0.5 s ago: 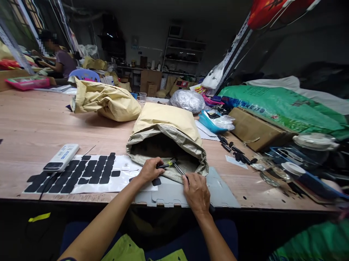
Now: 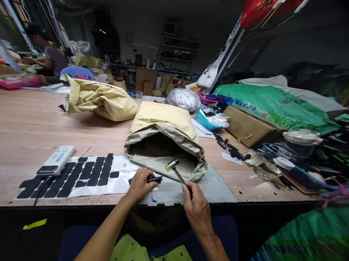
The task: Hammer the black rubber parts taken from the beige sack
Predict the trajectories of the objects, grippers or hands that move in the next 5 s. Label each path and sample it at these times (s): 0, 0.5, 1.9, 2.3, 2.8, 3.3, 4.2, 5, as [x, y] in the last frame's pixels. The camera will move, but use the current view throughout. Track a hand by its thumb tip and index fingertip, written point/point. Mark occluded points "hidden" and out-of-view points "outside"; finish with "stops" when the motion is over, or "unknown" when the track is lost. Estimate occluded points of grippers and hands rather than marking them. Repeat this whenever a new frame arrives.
small hammer with black handle: [183, 183] [178, 200] [180, 187] [185, 179] stops
black rubber part: [154, 179] [154, 186] [157, 186] [157, 186] hidden hidden hidden hidden
left hand: [156, 181]/[156, 178] [156, 189]/[154, 185] [156, 189]/[157, 184] [157, 185]/[157, 184] [149, 223]/[151, 220] [151, 240]/[146, 248] [145, 151]/[144, 150] [159, 183]/[159, 179]
right hand: [184, 186]/[183, 186] [175, 206]/[174, 201] [178, 189]/[175, 177] [181, 176]/[178, 169] [180, 176]/[178, 169] [180, 176]/[178, 169] [180, 176]/[178, 169] [184, 180]/[181, 175]

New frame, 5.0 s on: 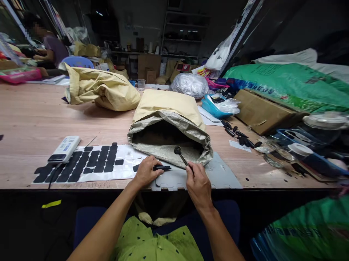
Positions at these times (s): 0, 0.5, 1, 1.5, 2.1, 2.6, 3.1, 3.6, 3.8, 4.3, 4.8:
small hammer with black handle: [189, 167] [178, 183] [173, 182] [192, 164] [194, 166] [193, 165] [192, 165] [193, 166] [193, 165] [192, 165] [182, 177]
black rubber part: [162, 167] [161, 169] [160, 168] [161, 168] [181, 227] hidden hidden hidden hidden hidden hidden
black rubber part: hidden hidden hidden hidden hidden hidden hidden hidden [158, 151] [160, 168] [160, 168]
left hand: [162, 170]/[162, 167] [162, 171]/[165, 167] [158, 171]/[163, 161] [159, 172]/[162, 167] [175, 225]/[176, 221] unknown
right hand: [187, 167]/[184, 163] [179, 186]/[175, 174] [173, 187]/[169, 173] [189, 161]/[186, 154] [188, 161]/[185, 155] [187, 161]/[185, 155] [188, 161]/[185, 155] [187, 161]/[185, 155] [187, 161]/[185, 155] [188, 162]/[185, 155] [181, 179]/[177, 169]

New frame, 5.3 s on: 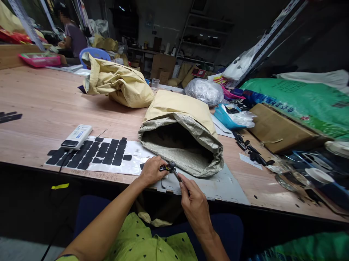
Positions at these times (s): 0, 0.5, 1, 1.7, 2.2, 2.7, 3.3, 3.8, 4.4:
small hammer with black handle: [180, 181] [201, 169] [200, 170] [201, 170] [201, 169] [200, 170] [200, 170] [187, 179] [179, 182]
left hand: [167, 171]/[167, 167] [168, 169]/[167, 167] [168, 163]/[164, 169] unknown
right hand: [183, 183]/[178, 173] [194, 161]/[192, 157] [192, 162]/[191, 157] [192, 162]/[191, 157] [192, 162]/[191, 157] [192, 162]/[191, 156] [192, 161]/[191, 157] [186, 179]/[183, 168] [178, 180]/[173, 170]

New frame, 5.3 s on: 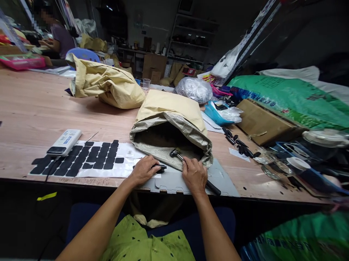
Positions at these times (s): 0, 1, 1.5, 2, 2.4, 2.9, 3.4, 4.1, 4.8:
small hammer with black handle: [194, 171] [194, 172] [194, 172] [193, 171] [193, 172] [182, 177] [174, 179] [196, 169] [196, 169]
left hand: [159, 167]/[160, 167] [154, 206]/[148, 220] [162, 148]/[160, 151] [156, 144]/[158, 140] [162, 171]/[163, 166] [162, 170]/[162, 167] [162, 170]/[161, 168] [163, 170]/[162, 167] [156, 207]/[155, 210]
right hand: [185, 162]/[183, 157] [184, 162]/[183, 158] [184, 162]/[183, 157] [184, 162]/[183, 158] [184, 161]/[183, 157] [180, 177]/[177, 166] [173, 177]/[169, 167] [186, 160]/[186, 156] [186, 160]/[186, 156]

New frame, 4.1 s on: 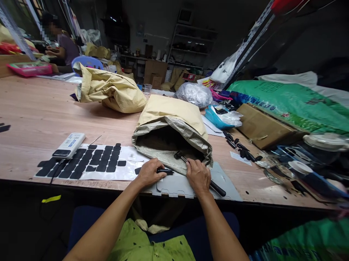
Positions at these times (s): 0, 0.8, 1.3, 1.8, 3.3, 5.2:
small hammer with black handle: [198, 173] [198, 172] [199, 173] [198, 172] [180, 185] [197, 173]
left hand: [165, 173]/[164, 170] [158, 211]/[157, 215] [167, 148]/[166, 146] [154, 142]/[152, 140] [166, 173]/[168, 171] unknown
right hand: [188, 163]/[188, 160] [188, 164]/[187, 160] [188, 163]/[188, 160] [188, 163]/[188, 160] [180, 182]/[175, 175] [186, 162]/[186, 161]

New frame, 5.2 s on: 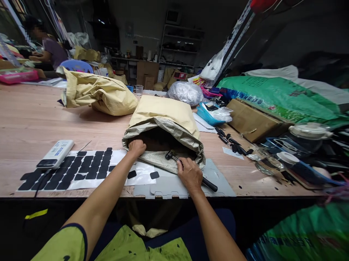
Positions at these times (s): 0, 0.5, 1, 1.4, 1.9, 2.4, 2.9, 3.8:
small hammer with black handle: [190, 172] [190, 170] [190, 171] [190, 170] [189, 169] [185, 176] [182, 187] [191, 173]
right hand: [179, 161]/[179, 160] [179, 161]/[180, 161] [179, 161]/[180, 161] [179, 161]/[180, 161] [178, 161]/[179, 161] [181, 172]/[177, 167] [179, 185]/[175, 177] [180, 163]/[179, 161]

